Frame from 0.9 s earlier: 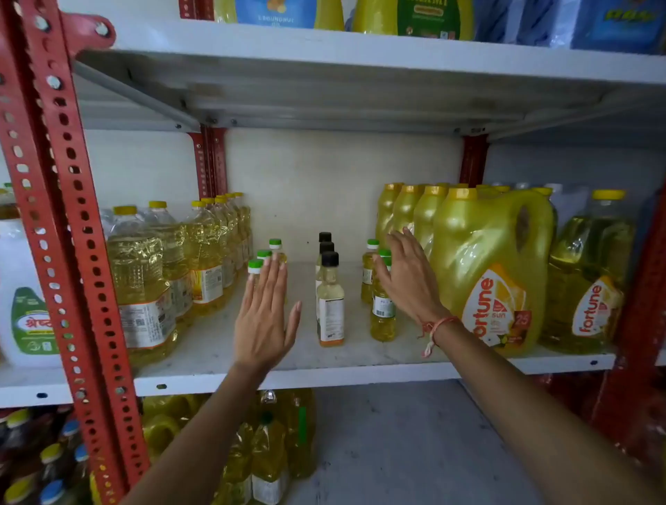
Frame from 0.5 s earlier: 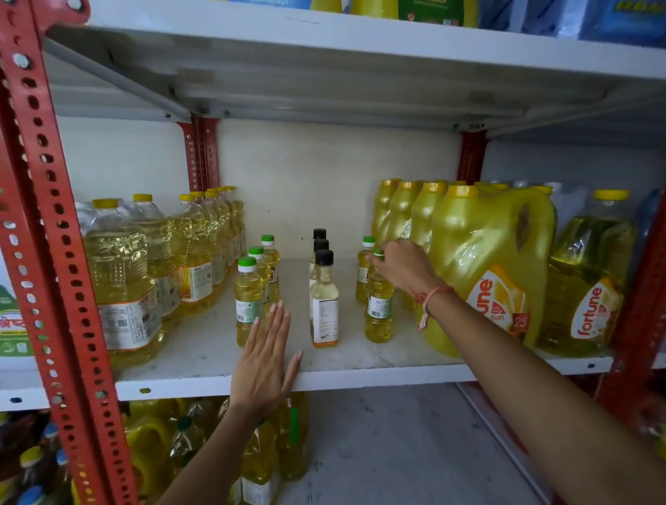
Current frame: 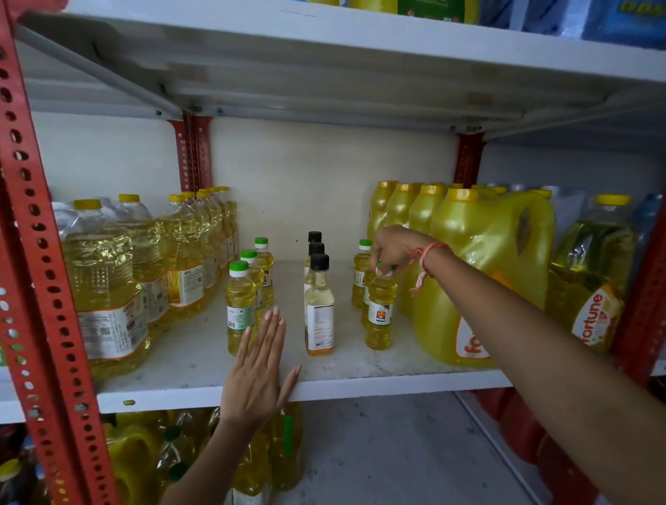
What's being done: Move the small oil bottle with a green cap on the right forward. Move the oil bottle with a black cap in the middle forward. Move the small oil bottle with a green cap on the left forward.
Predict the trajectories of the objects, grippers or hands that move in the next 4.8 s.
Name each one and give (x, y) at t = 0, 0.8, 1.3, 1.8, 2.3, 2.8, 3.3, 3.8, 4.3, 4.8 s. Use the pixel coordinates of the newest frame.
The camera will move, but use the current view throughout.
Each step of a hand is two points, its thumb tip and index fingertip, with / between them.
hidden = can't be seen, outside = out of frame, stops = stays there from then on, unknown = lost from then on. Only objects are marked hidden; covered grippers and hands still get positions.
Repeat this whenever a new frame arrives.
small green-capped oil bottle: (380, 309) (393, 331) (397, 333) (385, 328) stops
black-capped oil bottle: (319, 312) (319, 312) (319, 312) (318, 314) (314, 314) (313, 318) (317, 332) stops
left hand: (299, 359)/(279, 320) (299, 358)/(278, 319) (292, 354)/(270, 314) (263, 347)/(238, 304) (261, 347)/(237, 304) (260, 347)/(237, 304) (260, 346)/(236, 306) (208, 351)/(177, 311) stops
right hand: (384, 275)/(378, 269) (391, 296)/(387, 282) (387, 299)/(390, 284) (286, 258)/(321, 257) (312, 277)/(309, 265) (311, 289)/(310, 273) (315, 293)/(313, 277) (274, 288)/(299, 272) (221, 267)/(228, 248) (228, 278)/(228, 262)

